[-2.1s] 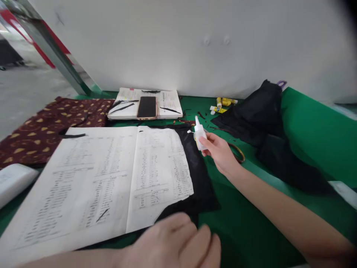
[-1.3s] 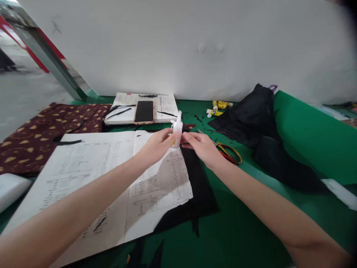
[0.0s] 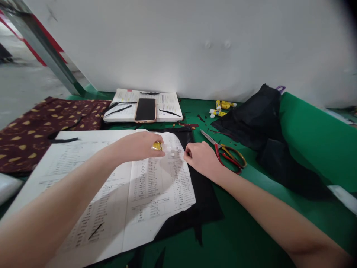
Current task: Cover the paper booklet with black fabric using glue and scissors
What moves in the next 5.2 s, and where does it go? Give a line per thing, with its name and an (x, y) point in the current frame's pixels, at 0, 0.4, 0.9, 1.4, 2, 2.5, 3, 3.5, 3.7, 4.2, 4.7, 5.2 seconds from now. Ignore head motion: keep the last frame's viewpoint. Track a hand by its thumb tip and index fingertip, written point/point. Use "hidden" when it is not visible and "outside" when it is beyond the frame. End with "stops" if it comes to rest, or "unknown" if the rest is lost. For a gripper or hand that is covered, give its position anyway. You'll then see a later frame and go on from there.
small white glue bottle with yellow label: (160, 147) (168, 148) (174, 149) (172, 152) (169, 155) (162, 141) (165, 128) (160, 126) stops
left hand: (166, 152)/(162, 149) (173, 153)/(169, 147) (178, 153)/(176, 146) (175, 158)/(175, 152) (171, 160)/(174, 155) (167, 151)/(167, 143) (168, 129)/(170, 133) (165, 128)/(164, 130) stops
right hand: (186, 153)/(188, 156) (187, 150)/(188, 152) (189, 147)/(189, 150) (192, 142)/(187, 141) (186, 149)/(180, 143) (185, 149)/(180, 143) (190, 146)/(185, 147) (189, 156)/(183, 157) (191, 164)/(182, 157) (183, 176)/(185, 148) (188, 152)/(184, 151) (190, 147)/(179, 140)

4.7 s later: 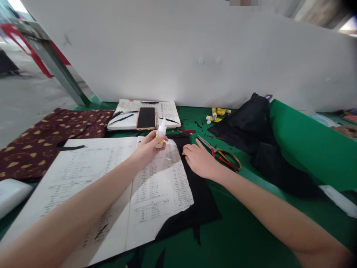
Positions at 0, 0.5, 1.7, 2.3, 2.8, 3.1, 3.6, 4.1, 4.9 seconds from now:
small white glue bottle with yellow label: (161, 134) (160, 134) (160, 134) (164, 133) (168, 134) (169, 138) (165, 146) (170, 146) (171, 146)
left hand: (165, 135)/(165, 136) (166, 135)/(165, 136) (165, 135)/(165, 136) (166, 137)/(167, 134) (168, 138)/(170, 140) (167, 139)/(168, 137) (161, 143)/(163, 146) (173, 145)/(170, 143) (174, 146)/(171, 145)
right hand: (185, 157)/(182, 156) (187, 151)/(178, 145) (183, 145)/(185, 151) (166, 143)/(168, 135) (180, 137)/(181, 139) (178, 153)/(186, 151) (178, 151)/(182, 149) (182, 150)/(182, 151) (182, 148)/(177, 146)

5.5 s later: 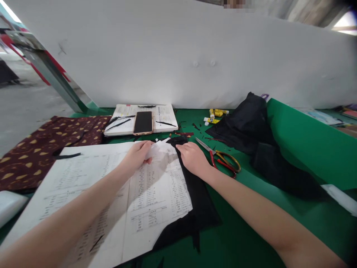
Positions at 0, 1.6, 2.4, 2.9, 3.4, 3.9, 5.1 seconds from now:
small white glue bottle with yellow label: (156, 150) (145, 142) (146, 143) (155, 141) (196, 124) (197, 126) (175, 133)
left hand: (152, 143)/(157, 147) (139, 135)/(146, 140) (141, 135)/(149, 143) (150, 139)/(153, 138) (152, 140)/(156, 142) (155, 143)/(159, 147) (161, 139)/(163, 138)
right hand: (182, 152)/(176, 146) (190, 163)/(184, 168) (186, 161)/(181, 166) (151, 143)/(153, 141) (192, 125)/(194, 121) (193, 128)/(196, 124) (169, 137)/(173, 132)

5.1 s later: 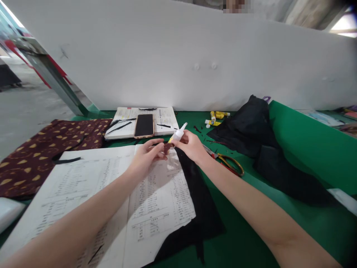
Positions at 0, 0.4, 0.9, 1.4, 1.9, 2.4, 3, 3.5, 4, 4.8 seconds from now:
small white glue bottle with yellow label: (177, 136) (176, 136) (180, 139) (182, 135) (180, 141) (199, 126) (192, 127) (185, 131) (185, 133) (190, 129)
left hand: (163, 143)/(165, 142) (166, 147)/(166, 148) (164, 146)/(165, 145) (161, 146)/(163, 143) (162, 150)/(168, 143) (161, 149)/(166, 147) (162, 149)/(165, 144) (173, 159)/(171, 150) (179, 170)/(183, 165) (155, 146)/(157, 132)
right hand: (171, 141)/(175, 136) (173, 138)/(176, 134) (175, 142)/(178, 139) (174, 140)/(175, 136) (170, 144)/(170, 146) (191, 125)/(191, 125) (184, 128)/(182, 130) (176, 133)/(174, 133) (173, 137)/(179, 140) (176, 136)/(179, 132)

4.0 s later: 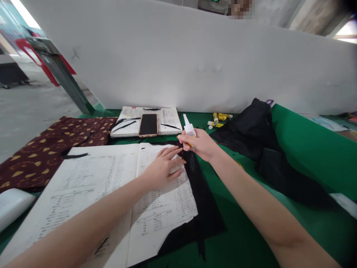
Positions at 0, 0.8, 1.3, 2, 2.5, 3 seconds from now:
small white glue bottle with yellow label: (190, 132) (194, 129) (212, 125) (205, 137) (195, 128) hidden
left hand: (182, 168)/(186, 164) (160, 144)/(162, 131) (161, 157)/(167, 156) (161, 197)/(167, 196) (165, 219)/(172, 216) (161, 221)/(171, 220)
right hand: (178, 136)/(183, 139) (180, 135)/(183, 132) (204, 129)/(208, 125) (198, 141)/(201, 145) (190, 132)/(193, 128) unknown

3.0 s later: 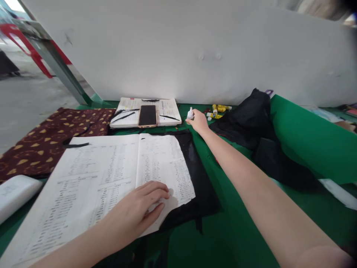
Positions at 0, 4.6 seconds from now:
thin black fabric strip: (78, 145) (128, 91)
left hand: (162, 202)/(171, 201) (114, 130)/(106, 128)

